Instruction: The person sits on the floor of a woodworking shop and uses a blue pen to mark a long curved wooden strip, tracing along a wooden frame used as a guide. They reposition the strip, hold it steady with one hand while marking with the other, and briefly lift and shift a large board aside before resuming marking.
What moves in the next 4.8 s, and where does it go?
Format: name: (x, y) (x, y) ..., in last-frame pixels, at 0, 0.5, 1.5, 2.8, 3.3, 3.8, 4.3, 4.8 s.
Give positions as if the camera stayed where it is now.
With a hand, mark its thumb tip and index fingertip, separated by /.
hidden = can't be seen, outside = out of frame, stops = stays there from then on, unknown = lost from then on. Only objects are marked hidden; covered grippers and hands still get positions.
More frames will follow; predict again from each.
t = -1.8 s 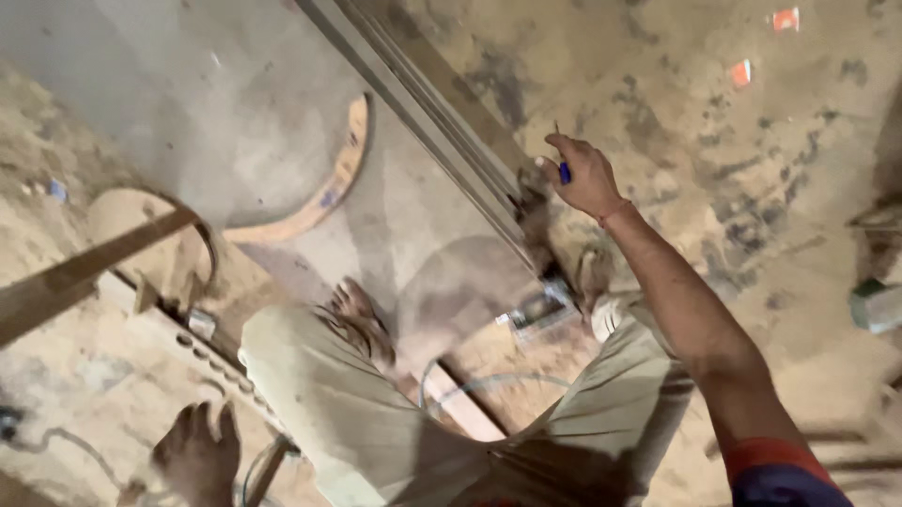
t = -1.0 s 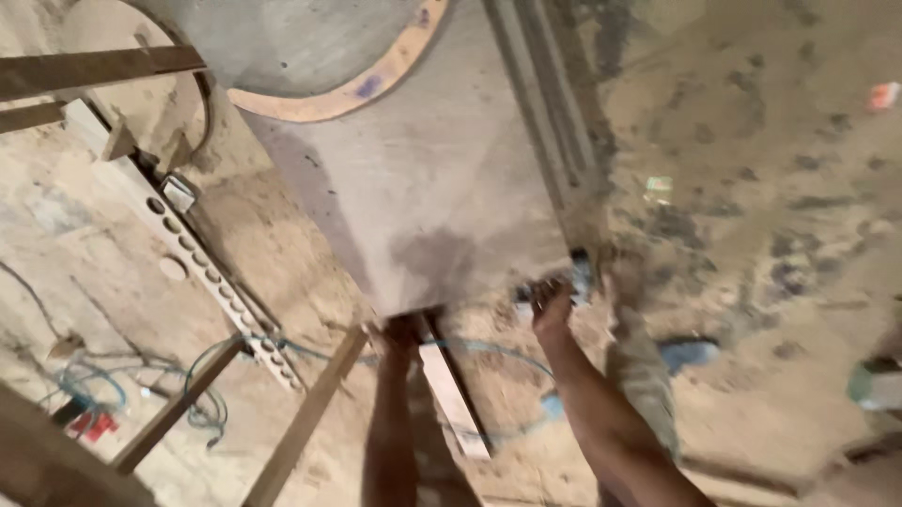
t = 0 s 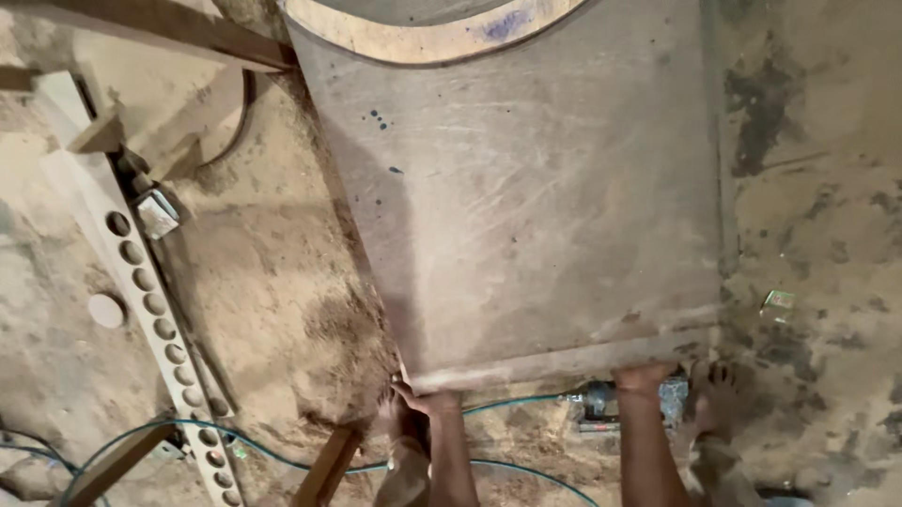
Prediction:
large gray plywood board: (521, 127) (510, 84) outside outside outside outside outside outside
left hand: (386, 382)/(398, 351) (373, 338)/(390, 304) (310, 243)/(294, 250) (347, 57)/(293, 63) (346, 51)/(293, 64) (351, 41)/(292, 48) (357, 41)/(295, 45) (365, 59)/(309, 67)
right hand: (693, 333)/(671, 299) (698, 291)/(672, 241) (816, 160)/(874, 148) outside unknown

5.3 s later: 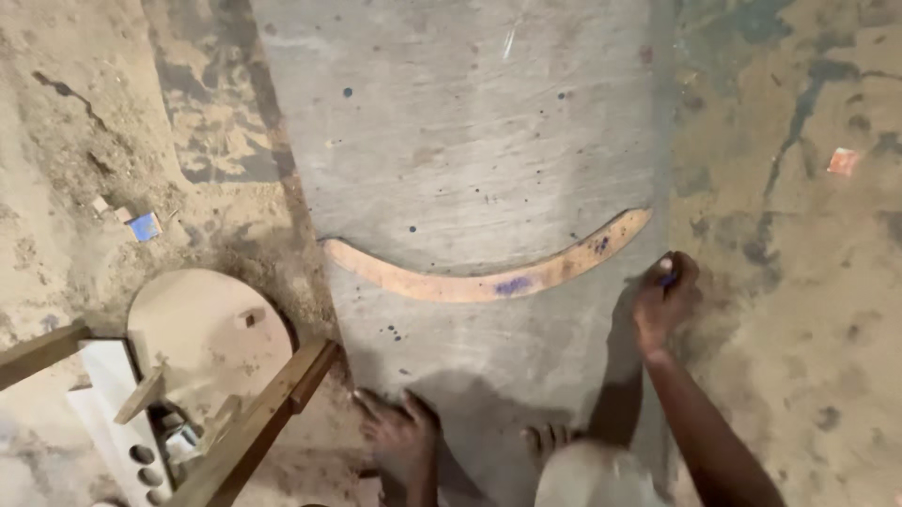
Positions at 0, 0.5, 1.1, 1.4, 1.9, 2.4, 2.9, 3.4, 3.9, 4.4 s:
blue pen: (668, 279) (653, 243) (663, 282) (650, 276) (660, 267) stops
curved wooden strip: (486, 287) (483, 287) (494, 323) (495, 316) stops
left hand: (405, 391)/(354, 392) (352, 262)/(320, 238) (371, 312)/(327, 292) (377, 305)/(323, 286) (375, 293)/(326, 269) (374, 295)/(326, 270) (373, 299)/(321, 276) (372, 300)/(320, 278) (377, 292)/(323, 269) (373, 299)/(323, 276)
right hand: (665, 260)/(678, 253) (631, 229)/(654, 208) (634, 264)/(659, 245) (619, 260)/(649, 234) (629, 255)/(654, 234) stops

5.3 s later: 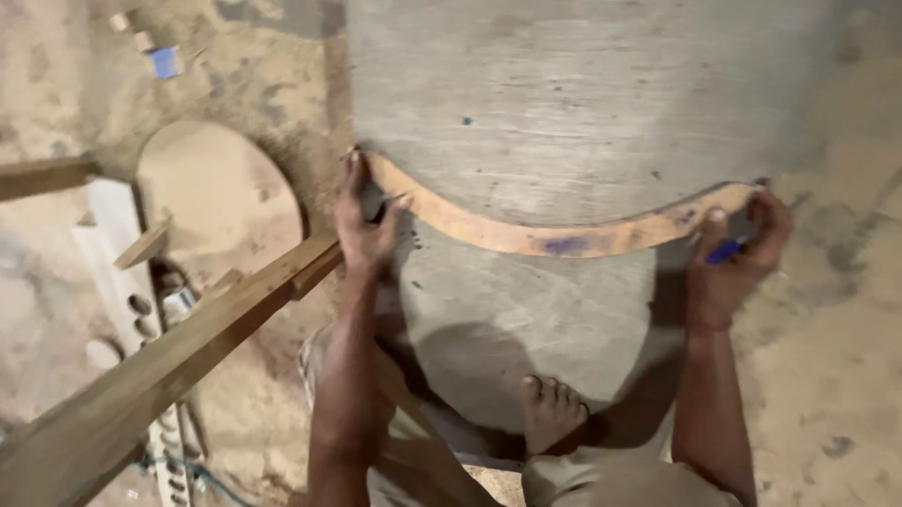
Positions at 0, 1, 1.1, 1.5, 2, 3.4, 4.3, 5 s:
blue pen: (741, 242) (740, 242) (740, 242) (738, 239) (741, 234) (429, 143) (715, 174) (806, 134)
left hand: (403, 197)/(354, 156) (402, 200)/(353, 160) (400, 199)/(353, 159) (398, 196)/(353, 160) (585, 293)/(562, 235) (564, 288)/(566, 237) (563, 299)/(565, 234) (549, 295)/(561, 234)
right hand: (718, 212)/(753, 197) (700, 215)/(759, 195) (698, 215)/(755, 198) (698, 214)/(751, 194) (699, 206)/(755, 189) (404, 158)/(407, 150) (695, 200)/(687, 198) (756, 165)/(754, 160)

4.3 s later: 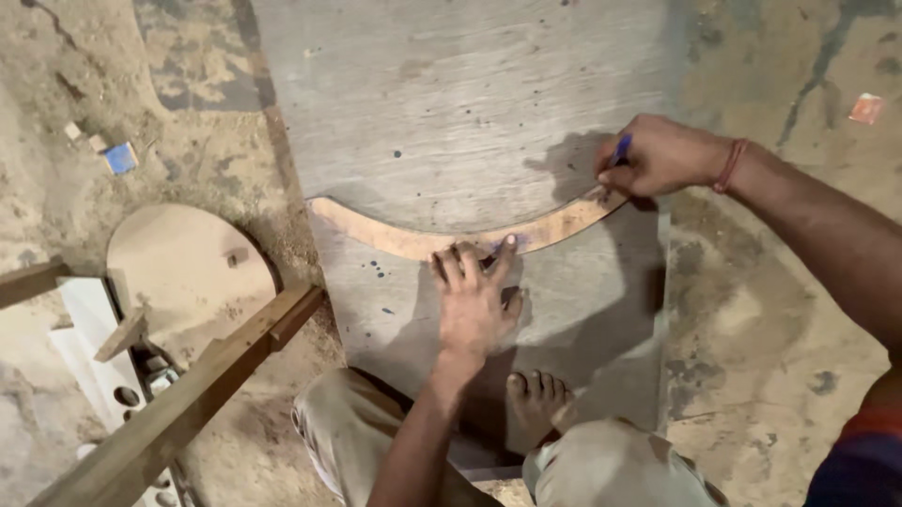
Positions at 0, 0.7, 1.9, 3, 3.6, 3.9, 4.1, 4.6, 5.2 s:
blue pen: (619, 155) (682, 107) (321, 275) (581, 285) (705, 174) (705, 188) (665, 217) (647, 216) (650, 243)
curved wooden strip: (474, 248) (480, 247) (491, 229) (488, 244) (480, 247) (478, 247) (475, 245) (478, 247) (484, 275)
left hand: (521, 294)/(508, 235) (510, 294)/(505, 236) (523, 229)/(490, 213) (488, 234)/(501, 221) (458, 225)/(506, 235) (450, 224)/(500, 232) (422, 225)/(437, 181) (343, 225)/(292, 195) (353, 258)/(314, 229)
right hand: (609, 181)/(603, 180) (651, 141)/(650, 137) (323, 256)/(302, 232) (565, 285)/(557, 272) (668, 167)/(666, 159) (687, 164)/(688, 147) (656, 191)/(678, 166) (623, 199)/(659, 169) (624, 223)/(660, 193)

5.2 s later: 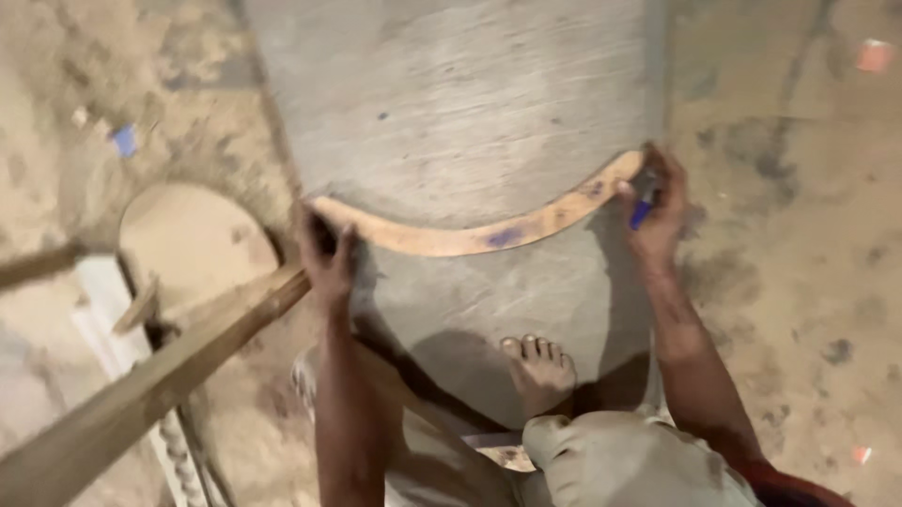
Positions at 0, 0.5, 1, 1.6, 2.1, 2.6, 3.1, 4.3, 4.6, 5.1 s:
blue pen: (648, 200) (647, 186) (649, 194) (646, 196) (648, 198) (647, 195) (648, 190) (646, 184) (646, 185) (452, 180)
left hand: (349, 227)/(311, 200) (359, 224)/(305, 198) (359, 232)/(303, 203) (358, 230)/(300, 202) (359, 229)/(302, 201) (357, 229)/(304, 202) (356, 227)/(301, 202) (538, 292)/(515, 235) (538, 295)/(513, 236) (530, 299)/(511, 234)
right hand: (621, 181)/(657, 147) (621, 176)/(649, 146) (626, 180)/(658, 144) (620, 178)/(653, 145) (624, 178)/(657, 146) (622, 180)/(653, 148) (608, 180)/(648, 151) (610, 175)/(651, 143) (611, 175)/(652, 143) (421, 184)/(417, 174)

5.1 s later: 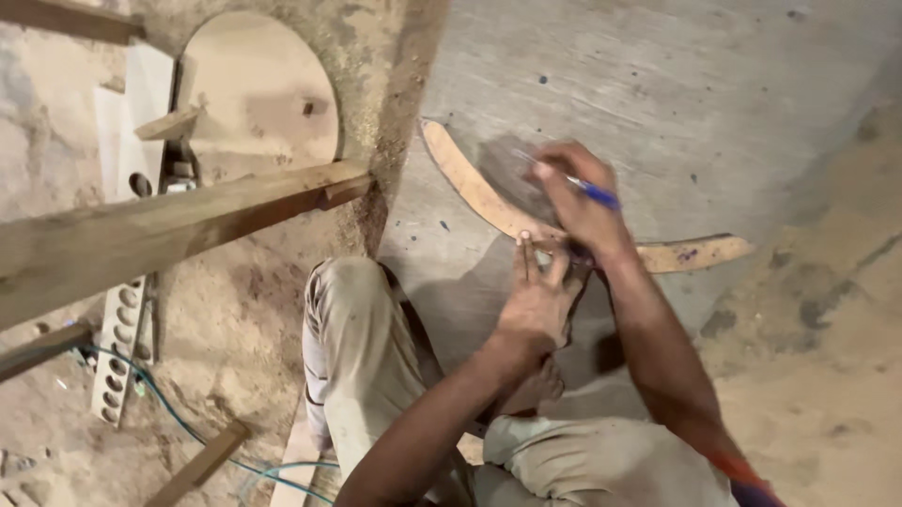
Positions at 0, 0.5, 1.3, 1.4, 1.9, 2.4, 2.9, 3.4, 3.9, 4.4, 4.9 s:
blue pen: (575, 183) (452, 93) (630, 234) (667, 236) (798, 223) (838, 287) (753, 315) (674, 328) (437, 242) (396, 175) hidden
left hand: (565, 322)/(582, 256) (557, 319)/(580, 255) (568, 341)/(587, 260) (568, 345)/(584, 261) (552, 320)/(584, 263) (545, 305)/(581, 262) (548, 250)/(574, 244) (556, 244)/(574, 262) (584, 263)/(566, 233) stops
right hand: (545, 171)/(545, 159) (437, 104)/(436, 102) (615, 245)/(609, 237) (652, 250)/(645, 240) (762, 239)/(753, 231) (792, 268)/(794, 259) (749, 283)/(755, 277) (668, 299)/(678, 290) (437, 222)/(435, 196) (393, 137)/(399, 122) (460, 262)/(466, 236)

